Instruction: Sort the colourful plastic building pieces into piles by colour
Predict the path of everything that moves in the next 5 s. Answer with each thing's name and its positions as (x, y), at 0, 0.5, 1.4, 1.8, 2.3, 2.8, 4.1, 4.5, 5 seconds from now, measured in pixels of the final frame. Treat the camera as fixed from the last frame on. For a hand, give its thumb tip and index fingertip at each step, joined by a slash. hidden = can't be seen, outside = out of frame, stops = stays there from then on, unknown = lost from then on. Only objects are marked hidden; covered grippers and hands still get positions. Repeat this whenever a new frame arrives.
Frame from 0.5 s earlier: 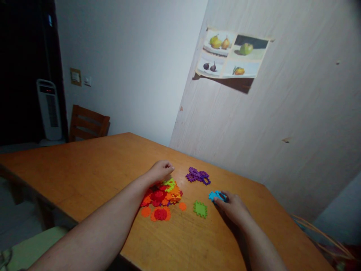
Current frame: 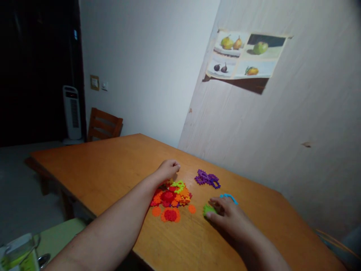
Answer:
green solid square: (209, 211) (201, 204) (219, 216) (213, 213) (211, 212) (211, 210) (206, 206) (202, 197) (183, 174)
lime green triangle: hidden hidden (177, 184) (177, 184) (177, 184) (179, 185) (182, 175) stops
left hand: (179, 168)/(179, 170) (168, 157)/(168, 160) (170, 175)/(167, 174) (161, 187)/(164, 181) (160, 181)/(163, 177) (178, 188)/(178, 183) (172, 165)/(174, 164) (168, 168)/(170, 167) (166, 169)/(167, 169)
right hand: (210, 212)/(209, 202) (206, 205)/(205, 210) (210, 196)/(207, 202) (208, 196)/(207, 204) (207, 196)/(207, 204) (208, 197)/(206, 203) (203, 211)/(203, 202) (203, 203)/(204, 195) (187, 178)/(190, 176)

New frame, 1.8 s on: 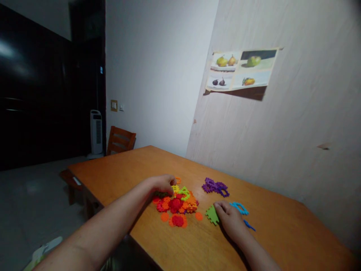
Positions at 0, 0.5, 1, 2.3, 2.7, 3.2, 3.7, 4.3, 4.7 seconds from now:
green solid square: (213, 215) (212, 214) (211, 213) (207, 209) (203, 201) (186, 180) (174, 170) stops
lime green triangle: (185, 192) (185, 192) (187, 193) (190, 183) (190, 183) (190, 183) (190, 183) (190, 183) hidden
lime green open frame: hidden hidden hidden (183, 195) (183, 195) (183, 195) (183, 195) (185, 195) (189, 182)
left hand: (170, 196)/(172, 190) (169, 190)/(171, 185) (185, 196)/(186, 191) (180, 174)/(182, 173) (176, 177)/(178, 176) (175, 178)/(175, 178) stops
right hand: (215, 204)/(216, 213) (215, 205)/(216, 213) (215, 205)/(215, 212) (212, 220)/(212, 210) (211, 211)/(213, 204) (195, 186)/(198, 184) (193, 184)/(193, 180) (186, 197)/(190, 195) (193, 181)/(197, 182)

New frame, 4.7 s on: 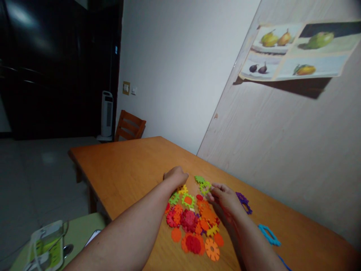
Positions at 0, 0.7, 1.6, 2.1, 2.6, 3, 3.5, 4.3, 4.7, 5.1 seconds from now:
lime green open frame: (205, 188) (200, 183) (200, 183) (200, 183) (200, 183) (200, 183) (200, 183) (200, 183) hidden hidden
small lime green square frame: (188, 201) (188, 201) (204, 185) (194, 179) stops
green lattice square: (174, 199) (174, 199) (174, 199) (174, 199) (174, 199) (173, 195) (171, 194) (179, 192) (200, 179) (199, 178)
left hand: (187, 175)/(184, 178) (187, 173)/(184, 177) (186, 173)/(183, 176) (184, 172)/(182, 175) (180, 165)/(180, 169) (180, 161)/(179, 166) (182, 161)/(179, 166) unknown
right hand: (210, 188)/(213, 189) (189, 206)/(194, 200) (207, 187)/(210, 185) unknown

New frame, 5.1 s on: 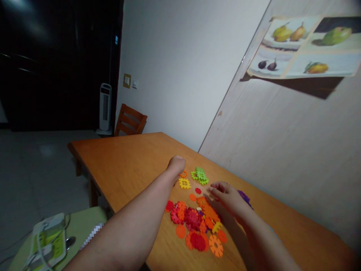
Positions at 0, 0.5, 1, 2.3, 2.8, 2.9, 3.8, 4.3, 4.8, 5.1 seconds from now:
yellow lattice square: (184, 183) (188, 186) (188, 208) stops
yellow lattice square: (217, 227) (217, 227) (217, 227) (217, 227) (217, 227) (217, 227) (217, 227) (217, 227) (218, 227) (218, 219)
small orange frame piece: (183, 175) hidden hidden (198, 195) (185, 181) (176, 174) stops
orange toothed plate: (204, 204) (204, 204) (204, 204) (204, 204) (204, 205) (205, 205) (185, 174) (182, 178) (179, 176) (178, 174)
left hand: (186, 162)/(184, 164) (189, 178)/(187, 175) (200, 195)/(199, 194) (192, 190)/(189, 188) (187, 174)/(185, 174) (195, 183)/(193, 185) (187, 169)/(184, 171) (183, 169)/(181, 166) (197, 178)/(195, 180) (202, 181)/(199, 184)
right hand: (210, 189)/(211, 192) (210, 218)/(210, 210) (218, 224)/(215, 214) (222, 201)/(218, 197) (215, 203)/(215, 205) (209, 206)/(214, 206) (218, 199)/(217, 196) (219, 215)/(225, 216) (220, 226)/(224, 221) (220, 213)/(223, 214)

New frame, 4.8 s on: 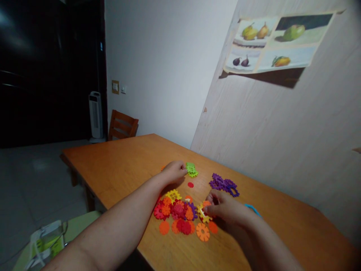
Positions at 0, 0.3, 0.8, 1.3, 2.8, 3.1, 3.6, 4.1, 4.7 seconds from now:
yellow lattice square: (173, 196) (173, 196) (173, 196) (173, 196) (173, 196) (173, 196) (175, 200) (200, 186) (203, 188)
yellow lattice square: (204, 212) (203, 205) (198, 197) (196, 192) (202, 190) stops
left hand: (186, 172)/(184, 174) (190, 174)/(188, 177) (194, 193)/(195, 191) (192, 184)/(192, 183) (187, 171)/(185, 173) (188, 171)/(185, 174) (189, 172)/(185, 175) (188, 173)/(186, 176) (189, 191)/(194, 192)
right hand: (207, 211)/(211, 206) (206, 200)/(210, 200) (204, 192)/(206, 196) (199, 198)/(197, 187) (177, 207)/(176, 194) (184, 207)/(178, 196) (179, 209)/(176, 196) (202, 190)/(202, 184) (212, 196)/(212, 198)

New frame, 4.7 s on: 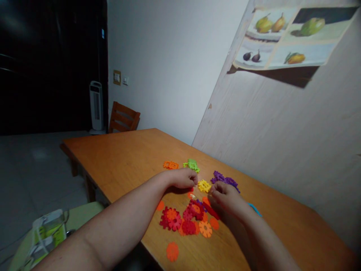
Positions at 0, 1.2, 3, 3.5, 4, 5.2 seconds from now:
red peg: (212, 212) (229, 190) (243, 207) (244, 208) (244, 207) (250, 208)
left hand: (191, 187)/(195, 188) (194, 170)/(192, 173) unknown
right hand: (213, 193)/(213, 195) (232, 199)/(238, 199) (237, 212)/(241, 216) (239, 212)/(241, 215) (238, 212)/(241, 217) (245, 209)/(247, 215)

